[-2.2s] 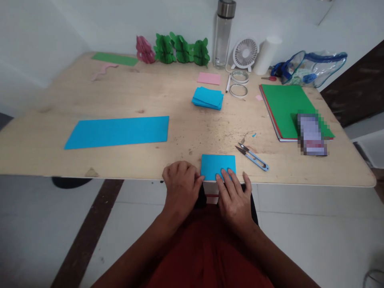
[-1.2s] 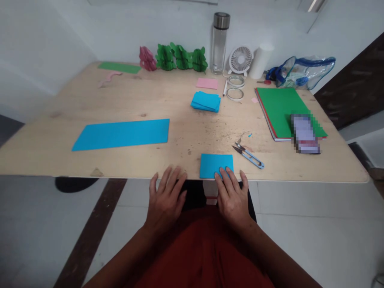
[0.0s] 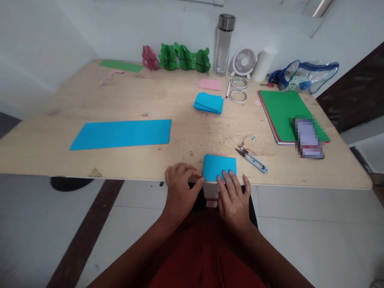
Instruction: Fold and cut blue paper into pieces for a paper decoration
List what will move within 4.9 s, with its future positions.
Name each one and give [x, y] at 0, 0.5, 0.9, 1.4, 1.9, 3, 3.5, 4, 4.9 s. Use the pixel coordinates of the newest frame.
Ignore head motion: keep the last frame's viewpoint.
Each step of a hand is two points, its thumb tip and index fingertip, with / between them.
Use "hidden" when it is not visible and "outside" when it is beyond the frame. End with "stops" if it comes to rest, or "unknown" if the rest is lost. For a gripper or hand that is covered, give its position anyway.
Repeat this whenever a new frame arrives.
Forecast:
small folded blue paper: [220, 168] [220, 168] [220, 168] [220, 168] [219, 170] [205, 188] [214, 168] stops
light blue thread snips: [251, 159] [251, 159] [251, 159] [251, 159] [251, 159] [251, 159] [251, 159] [251, 159] [233, 164]
left hand: [201, 177]/[201, 180] [200, 176]/[199, 182] [198, 177]/[197, 180] [194, 191]/[204, 179] [201, 189]/[210, 175] [214, 160]/[205, 169] [214, 150]/[215, 153] [219, 186]/[224, 173] [212, 185]/[224, 175]
right hand: [221, 194]/[216, 177] [222, 194]/[216, 177] [221, 193]/[215, 178] [222, 194]/[216, 178] [221, 196]/[216, 180] [217, 181]/[214, 191] [237, 171]/[233, 163] [241, 176]/[236, 163] [239, 165]/[235, 165]

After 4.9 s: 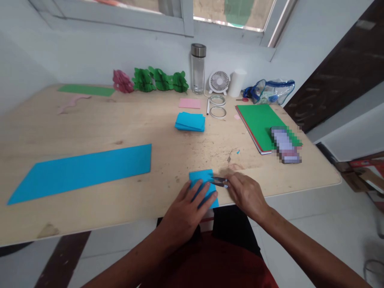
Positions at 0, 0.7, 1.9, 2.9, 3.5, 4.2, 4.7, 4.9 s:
light blue thread snips: [224, 182] [220, 173] [226, 191] [231, 203] [241, 213] [235, 227] [231, 227] [231, 229]
left hand: [205, 210]/[217, 196] [202, 209]/[216, 196] [206, 207]/[209, 185] [208, 201]/[207, 187] [196, 208]/[205, 186] [193, 193]/[208, 192] [204, 191]/[208, 189] [204, 188]/[207, 189]
right hand: [230, 183]/[226, 183] [223, 171]/[223, 173] [232, 195]/[228, 196] [236, 205]/[231, 207] [243, 211]/[240, 214] [235, 218]/[232, 221] [232, 222]/[229, 221] [231, 222]/[229, 221]

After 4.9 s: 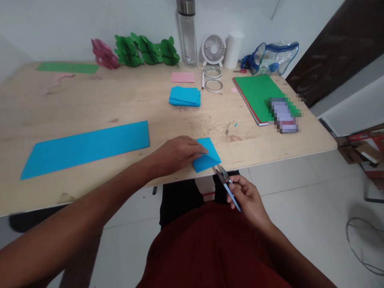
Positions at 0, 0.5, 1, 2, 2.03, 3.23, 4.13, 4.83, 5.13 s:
small folded blue paper: [205, 155] [205, 156] [206, 157] [210, 162] [210, 162] [211, 158] [214, 167] [214, 165] [213, 164]
light blue thread snips: [228, 188] [229, 187] [231, 185] [235, 182] [235, 182] [235, 179] [236, 182] [237, 185] [237, 186]
left hand: [201, 154]/[205, 157] [202, 151]/[205, 153] [203, 152]/[207, 154] [210, 150]/[210, 153] [210, 150]/[210, 153] [214, 146]/[207, 152] [222, 159]/[216, 164] [219, 153]/[234, 145] [211, 166]/[229, 170]
right hand: [229, 182]/[227, 184] [229, 181]/[228, 183] [231, 179]/[230, 179] [234, 175]/[234, 174] [234, 175]/[234, 174] [235, 172]/[234, 172] [235, 174]/[235, 174] [236, 180]/[236, 179] [235, 179]/[235, 178]

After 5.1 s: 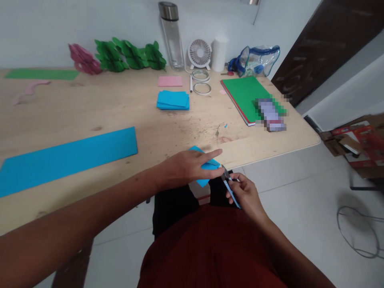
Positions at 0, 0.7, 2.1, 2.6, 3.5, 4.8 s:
left hand: [203, 169]/[220, 172] [200, 187]/[211, 175] [207, 168]/[199, 171] [206, 164]/[200, 169] [207, 147]/[199, 155] [206, 147]/[198, 155]
right hand: [227, 180]/[228, 179] [227, 179]/[228, 178] [228, 182]/[228, 180] [227, 182]/[227, 180] [229, 181]/[228, 178] [229, 176]/[228, 171]

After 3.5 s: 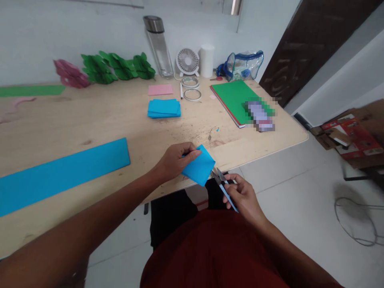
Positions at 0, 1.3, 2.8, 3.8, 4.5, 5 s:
small folded blue paper: [199, 166] [197, 167] [183, 173] [185, 168] stops
light blue thread snips: [224, 188] [224, 185] [217, 188] [211, 186] [210, 182] [208, 179]
left hand: [199, 151]/[193, 160] [198, 152]/[191, 160] [196, 192]/[197, 173] [190, 182]/[189, 160] [193, 177]/[187, 156] [193, 179]/[188, 156]
right hand: [223, 184]/[223, 180] [223, 178]/[223, 173] [215, 194]/[213, 179] [211, 194]/[208, 178] [209, 190]/[205, 174] [211, 185]/[208, 169]

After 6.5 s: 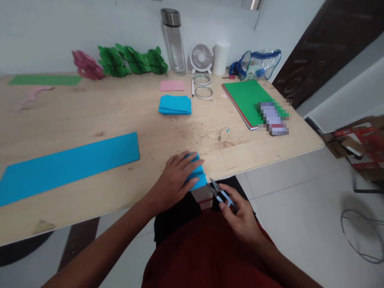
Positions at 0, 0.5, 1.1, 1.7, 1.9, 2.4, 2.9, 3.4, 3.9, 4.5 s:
small folded blue paper: [194, 171] [188, 168] stops
light blue thread snips: [222, 196] [220, 197] [220, 197] [218, 196] [219, 195] [219, 193] [218, 193] [218, 193] [215, 190] [215, 190]
left hand: [196, 177]/[202, 164] [188, 179]/[197, 182] [194, 183]/[201, 180] [193, 178]/[192, 185] [192, 177]/[190, 184] [190, 174]/[189, 180] [191, 174]/[189, 180] [190, 174]/[189, 180] [192, 181]/[193, 181] [191, 173]/[191, 180]
right hand: [222, 205]/[217, 187] [220, 204]/[216, 187] [219, 205]/[216, 187] [218, 204]/[214, 187] [218, 203]/[214, 186] [219, 201]/[215, 183] [219, 202]/[215, 183] [218, 202]/[213, 183] [214, 198]/[210, 180] [214, 198]/[211, 180]

